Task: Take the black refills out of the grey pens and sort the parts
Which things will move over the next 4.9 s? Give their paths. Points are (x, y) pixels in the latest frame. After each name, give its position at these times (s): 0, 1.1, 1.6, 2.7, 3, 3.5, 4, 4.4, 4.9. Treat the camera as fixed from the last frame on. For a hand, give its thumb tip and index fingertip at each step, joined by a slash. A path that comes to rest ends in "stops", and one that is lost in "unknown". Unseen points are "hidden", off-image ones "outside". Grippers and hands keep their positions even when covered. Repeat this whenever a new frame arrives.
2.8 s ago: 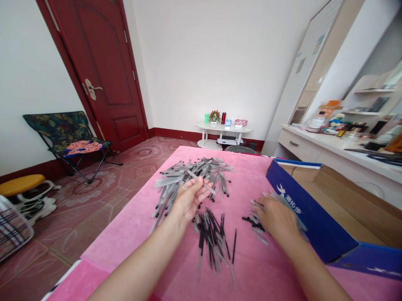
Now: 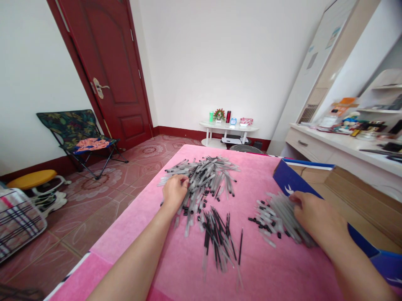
grey pen: hidden hidden (185, 170) (222, 265) (231, 244) (214, 229) (212, 193) (221, 202) (294, 208)
left hand: (187, 181)/(188, 181) (177, 173)/(182, 168) (183, 174)/(188, 173) (227, 247)/(224, 240) (191, 199)/(192, 199) (161, 192)/(164, 192) (205, 184)/(205, 182) (223, 193)/(220, 187) (181, 180)/(182, 176)
right hand: (301, 204)/(291, 200) (281, 203)/(273, 203) (258, 204)/(248, 204) (222, 287)/(231, 297) (229, 245)/(236, 254) (210, 221)/(208, 218) (223, 205)/(219, 214) (223, 214)/(222, 221) (292, 208)/(291, 201)

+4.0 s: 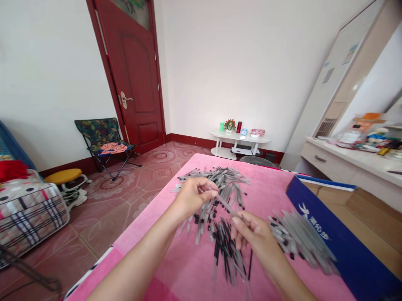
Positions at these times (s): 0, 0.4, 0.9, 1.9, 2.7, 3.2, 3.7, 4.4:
grey pen: (224, 204) (232, 214) (308, 229) hidden hidden hidden hidden hidden
grey pen: hidden hidden hidden (190, 200) (225, 227) (230, 223) (228, 224) (226, 227)
grey pen: hidden hidden hidden hidden hidden (181, 190) (179, 171) (190, 175)
left hand: (218, 195)/(218, 193) (235, 205)/(232, 199) (194, 188)/(194, 185) (187, 203)/(186, 207) (184, 193)/(194, 189) (178, 195)/(184, 194) (177, 177)/(178, 177) (190, 179)/(195, 173)
right hand: (234, 217)/(230, 226) (233, 226)/(232, 233) (306, 229)/(305, 221) (264, 225)/(259, 217) (233, 236)/(233, 245) (237, 229)/(231, 234) (237, 230)/(231, 237) (234, 234)/(229, 240)

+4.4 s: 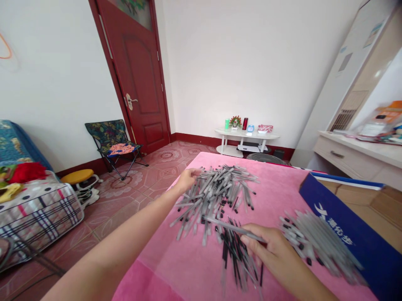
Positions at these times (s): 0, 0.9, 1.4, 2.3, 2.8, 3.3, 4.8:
grey pen: (235, 228) (237, 223) (241, 206) (234, 216) (227, 213) (216, 199) (237, 208)
left hand: (196, 178)/(200, 172) (174, 198)/(171, 202) (176, 197)/(176, 198) (233, 210)/(238, 212) (234, 214)/(238, 221) (211, 190)/(214, 191) (229, 215)/(241, 209)
right hand: (244, 237)/(239, 243) (243, 232)/(240, 240) (255, 218)/(244, 226) (251, 218)/(236, 225) (241, 229)/(235, 243) (284, 219)/(287, 224) (266, 215)/(265, 229)

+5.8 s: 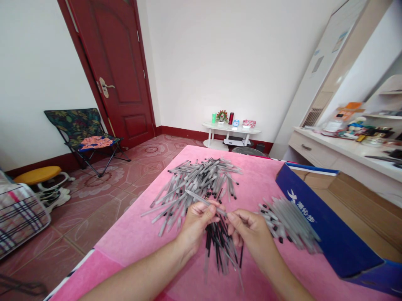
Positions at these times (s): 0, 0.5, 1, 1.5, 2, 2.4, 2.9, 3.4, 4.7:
grey pen: (207, 203) (207, 203) (208, 204) (208, 205) (205, 202) (203, 199) (191, 192) (197, 196) (257, 198)
black pen refill: hidden hidden hidden hidden hidden (224, 219) (241, 207) (228, 254) hidden
left hand: (216, 208)/(219, 207) (215, 207)/(218, 206) (216, 208)/(219, 207) (215, 207)/(218, 206) (213, 205)/(217, 207) (208, 201)/(211, 204) (197, 192)/(200, 196) (204, 198)/(207, 201) (222, 213)/(223, 210)
right hand: (228, 213)/(230, 224) (225, 217)/(228, 220) (228, 214)/(229, 227) (227, 219)/(230, 229) (234, 210)/(233, 217) (227, 219)/(234, 231) (258, 213)/(271, 226) (229, 245)/(238, 252) (263, 212)/(260, 204)

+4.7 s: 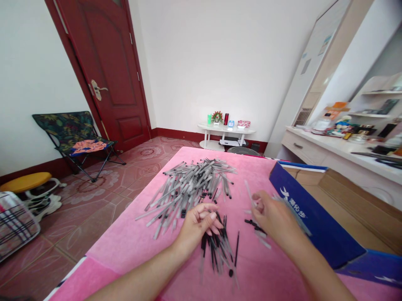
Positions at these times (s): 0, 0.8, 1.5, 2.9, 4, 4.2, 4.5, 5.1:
grey pen: (251, 196) (273, 206) hidden hidden hidden hidden hidden hidden
grey pen: hidden (183, 196) (198, 208) (206, 219) (206, 221) (206, 220) (199, 222) (195, 210)
left hand: (215, 213)/(217, 210) (188, 200)/(186, 193) (210, 215)/(220, 211) (214, 221)/(210, 230) (214, 221)/(211, 231) (213, 221)/(210, 231) (214, 224)/(209, 233) (207, 203)/(209, 216)
right hand: (256, 210)/(254, 202) (271, 205)/(271, 204) (225, 213)/(225, 224) (219, 223)/(222, 225) (221, 221)/(222, 227) (220, 224)/(221, 221) (221, 224)/(222, 225) (233, 209)/(234, 210)

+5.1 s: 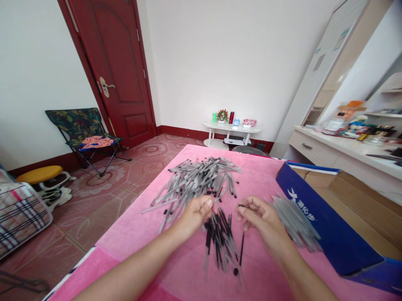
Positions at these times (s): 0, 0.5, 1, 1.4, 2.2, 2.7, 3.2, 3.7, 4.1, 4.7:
grey pen: (201, 207) (210, 209) (209, 202) (210, 203) (188, 179) (215, 206) (223, 232) (202, 199) (204, 200) (210, 207)
black pen refill: hidden hidden hidden hidden hidden hidden (263, 197) (222, 226) hidden hidden
left hand: (213, 201)/(215, 214) (202, 191)/(202, 188) (211, 200)/(210, 196) (212, 200)/(210, 197) (193, 180)/(191, 180) (223, 204)/(223, 202) (231, 227)/(234, 232) (204, 191)/(207, 189) (207, 194)/(211, 193) (213, 201)/(217, 201)
right hand: (240, 208)/(241, 209) (220, 222)/(216, 237) (220, 225)/(224, 236) (221, 223)/(225, 232) (235, 221)/(234, 233) (228, 211)/(225, 207) (274, 191)/(267, 189) (230, 227)/(215, 221) (242, 209)/(233, 206) (276, 191)/(253, 195)

